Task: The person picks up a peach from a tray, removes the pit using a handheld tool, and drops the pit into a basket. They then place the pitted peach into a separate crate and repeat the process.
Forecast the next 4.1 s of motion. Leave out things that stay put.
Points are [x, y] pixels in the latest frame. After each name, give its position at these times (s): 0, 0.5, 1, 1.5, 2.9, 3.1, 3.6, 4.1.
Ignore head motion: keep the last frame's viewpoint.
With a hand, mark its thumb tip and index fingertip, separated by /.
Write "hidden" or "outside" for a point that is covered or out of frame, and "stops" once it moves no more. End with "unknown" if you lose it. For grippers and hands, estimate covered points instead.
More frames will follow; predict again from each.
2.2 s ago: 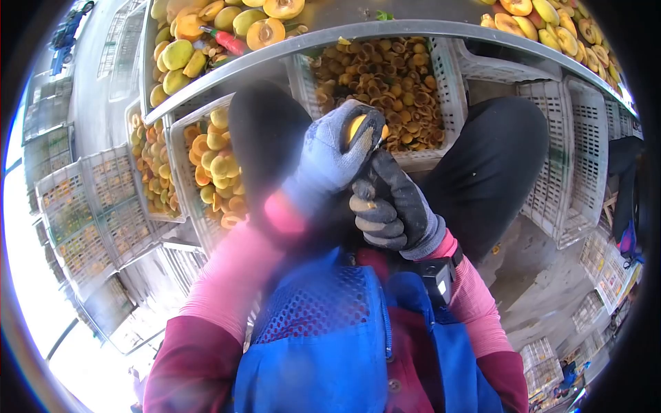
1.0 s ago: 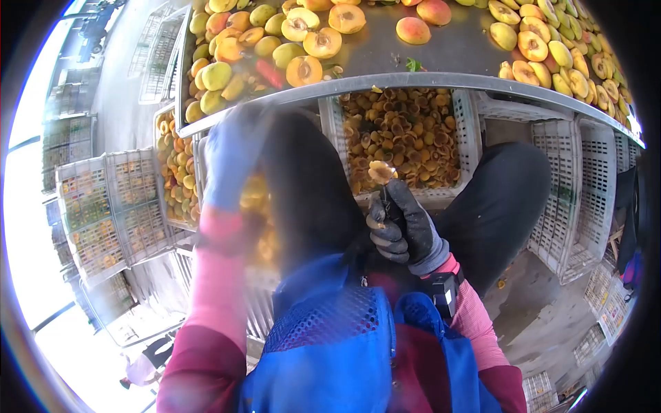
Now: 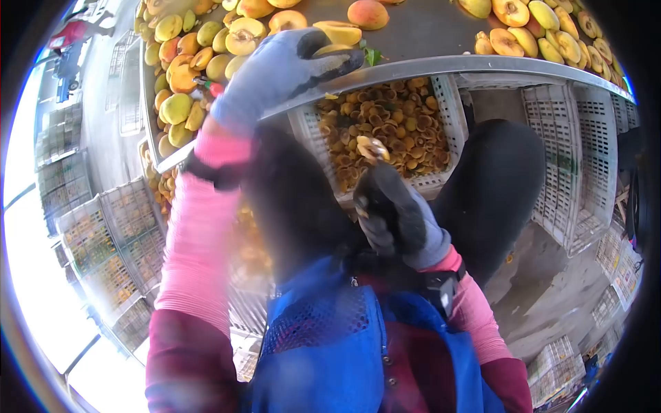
metal pitting tool: [379, 170] [365, 149] [347, 213] [354, 224] [360, 181] [376, 170] [356, 180] [363, 206]
orange peach half: [293, 144] [323, 183] [332, 192] [346, 198] hidden hidden hidden hidden
green-yellow peach half: [237, 67] [237, 67] [237, 67] [237, 67] [241, 70] [247, 62] [345, 156] [361, 166]
left hand: [337, 53]/[330, 52] [321, 162]/[327, 159] [302, 185]/[326, 170] [317, 191]/[338, 177] [242, 86]/[218, 74] [255, 69]/[238, 55] [311, 145]/[342, 138] [347, 168]/[351, 151]
right hand: [390, 164]/[365, 203] [353, 185]/[351, 156] [347, 224]/[358, 216] [350, 239]/[358, 219] [370, 174]/[356, 208] [382, 162]/[366, 191] [357, 199]/[351, 185] [363, 221]/[360, 194]

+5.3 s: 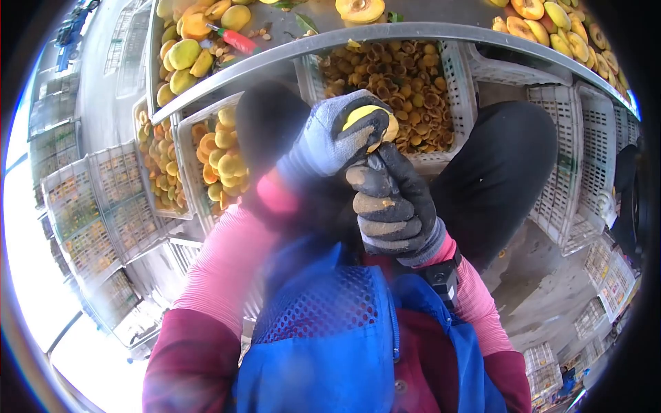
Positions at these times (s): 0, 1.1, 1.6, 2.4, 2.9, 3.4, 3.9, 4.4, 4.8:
metal pitting tool: [375, 165] [401, 120] [427, 71] [376, 145] [376, 146] [376, 148] [375, 146] [373, 151] [380, 149]
orange peach half: hidden outside [371, 107] [361, 114] [361, 117] [359, 118] [359, 117] [361, 122] [372, 125]
left hand: [383, 128]/[383, 121] outside [379, 114]/[406, 59] [365, 107]/[361, 88] [368, 104]/[367, 93] [372, 109]/[367, 96] [359, 104]/[360, 92] [367, 118]/[370, 98] [378, 110]/[384, 109]
right hand: [387, 148]/[386, 183] [409, 118]/[391, 148] [421, 85]/[405, 83] [374, 157]/[382, 137] [375, 156]/[373, 138] [376, 162]/[364, 145] [373, 158]/[372, 132] [376, 165]/[365, 149] [385, 158]/[375, 184]

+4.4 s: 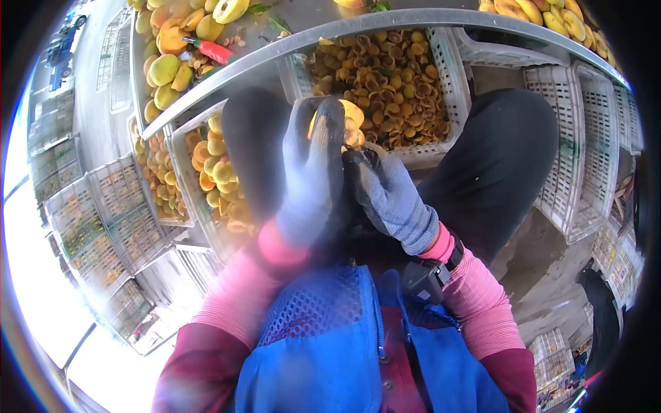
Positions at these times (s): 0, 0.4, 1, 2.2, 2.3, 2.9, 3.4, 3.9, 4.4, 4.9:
metal pitting tool: [352, 155] [355, 155] [357, 183] [414, 100] [451, 82] [377, 116] [349, 164] [352, 169] [339, 190] [340, 164]
orange peach half: [342, 123] [351, 126] [360, 140] hidden hidden hidden hidden hidden hidden hidden
orange peach half: [351, 3] [351, 3] [351, 3] outside [359, 17] [345, 110] [344, 127] [353, 129] [344, 138] hidden
peach pit: hidden hidden hidden hidden hidden hidden [341, 142] [335, 153] [330, 163] [330, 138]
left hand: [340, 122]/[343, 99] [350, 113]/[359, 110] [343, 120]/[377, 122] outside [343, 20]/outside [346, 112]/[345, 89] [311, 121]/[330, 110] [338, 122]/[345, 109] [301, 114]/[333, 121] [188, 152]/[181, 150]
right hand: [355, 170]/[344, 153] [361, 164]/[352, 192] [372, 159]/[345, 204] [413, 101]/[387, 119] [430, 87]/[411, 87] [359, 139]/[368, 123] [346, 173]/[356, 161] [353, 182]/[333, 171] [354, 162]/[334, 216] [351, 142]/[335, 184]

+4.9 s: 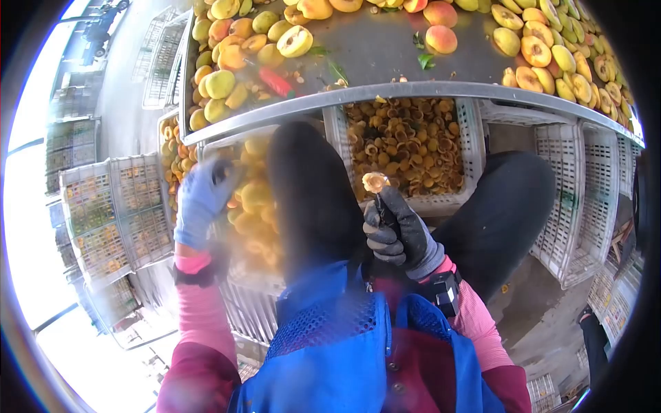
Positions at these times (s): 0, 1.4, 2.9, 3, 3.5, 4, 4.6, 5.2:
metal pitting tool: [380, 204] [402, 204] [384, 204] [387, 206] [382, 206] [385, 209] [389, 216] [378, 236]
green-yellow peach half: [295, 41] [377, 166] [379, 175] [380, 175] [374, 178] [371, 180] [385, 182] [388, 196]
left hand: [243, 169]/[232, 165] [383, 199]/[384, 159] [385, 171]/[383, 167] [381, 171]/[386, 166] [374, 170]/[377, 166] [373, 180]/[370, 165] [388, 184]/[391, 172] [387, 193]/[405, 187]
right hand: [390, 188]/[374, 220] [383, 210]/[393, 201] [378, 217]/[375, 207] [381, 216]/[373, 211] [378, 216]/[371, 210] [380, 223]/[370, 211] [388, 215]/[384, 244] [387, 220]/[377, 253]

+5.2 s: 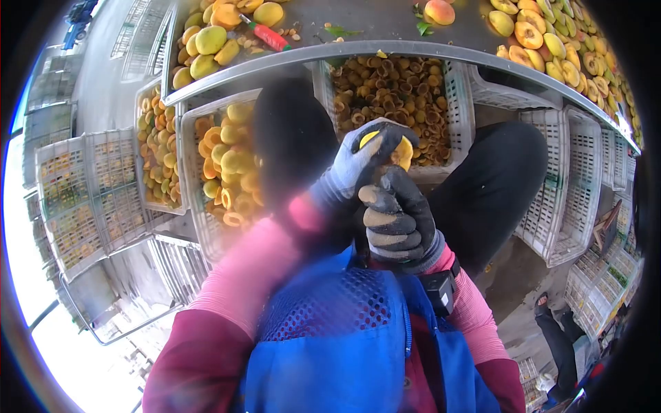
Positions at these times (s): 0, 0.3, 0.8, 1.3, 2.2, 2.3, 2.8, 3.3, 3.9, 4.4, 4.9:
metal pitting tool: [386, 182] [393, 163] [388, 147] [406, 127] [438, 111] [424, 113] [410, 135] [390, 127] [350, 153] [365, 152] [365, 159]
green-yellow peach half: [388, 149] [353, 141] hidden hidden hidden hidden hidden hidden hidden hidden hidden
yellow peach half: hidden hidden hidden outside [415, 107] [401, 111] [374, 150] [356, 130] [343, 126] [352, 123] [355, 130]
peach pit: hidden hidden hidden hidden hidden hidden hidden hidden [345, 137] [358, 133] [362, 139]
left hand: [394, 136]/[410, 135] [344, 117]/[365, 119] [223, 101]/[216, 96] outside [412, 100]/[414, 88] [392, 105]/[395, 94] [379, 160]/[384, 146] [356, 140]/[348, 117] [328, 117]/[333, 110] [327, 113]/[347, 101] [340, 119]/[354, 108]
right hand: [394, 166]/[387, 199] [405, 153]/[394, 189] [393, 144]/[382, 168] [411, 122]/[398, 146] [425, 120]/[405, 137] [416, 122]/[396, 136] [403, 160]/[394, 130] [369, 155]/[373, 135] [356, 167]/[357, 145] [367, 166]/[373, 143] [363, 177]/[372, 146]

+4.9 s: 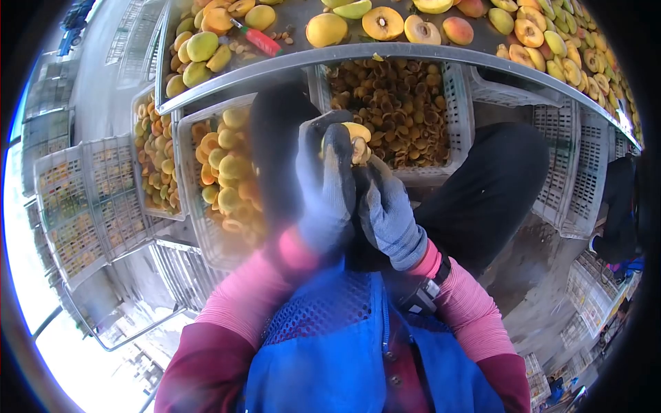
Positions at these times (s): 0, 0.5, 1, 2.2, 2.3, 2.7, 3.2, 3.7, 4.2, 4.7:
metal pitting tool: [362, 168] [365, 168] [384, 174] [374, 190] [374, 191] [406, 167] [392, 150] [403, 123] [367, 140] [371, 154]
yellow peach half: [351, 140] [359, 145] [374, 148] [365, 152] [364, 149] [343, 141] [205, 138] hidden hidden hidden
large yellow peach half: [326, 30] [326, 30] [326, 30] [326, 30] [326, 30] [326, 30] [326, 30] [320, 12] [355, 120] [360, 129]
peach pit: [358, 150] hidden hidden hidden hidden [411, 140] hidden hidden hidden hidden
left hand: [335, 130]/[350, 117] [359, 136]/[363, 117] [374, 138]/[380, 134] [380, 148]/[390, 144] [381, 149]/[393, 142] [329, 113]/[353, 115] [204, 141]/[191, 137] [337, 32]/outside [336, 103]/[359, 95] [330, 107]/[358, 100]
right hand: [360, 187]/[369, 154] [363, 178]/[346, 169] [378, 188]/[370, 192] [385, 168]/[376, 207] [385, 169]/[379, 209] [406, 153]/[396, 187] [402, 142]/[388, 162] [406, 129]/[383, 137] [367, 156]/[372, 147] [375, 178]/[388, 153]

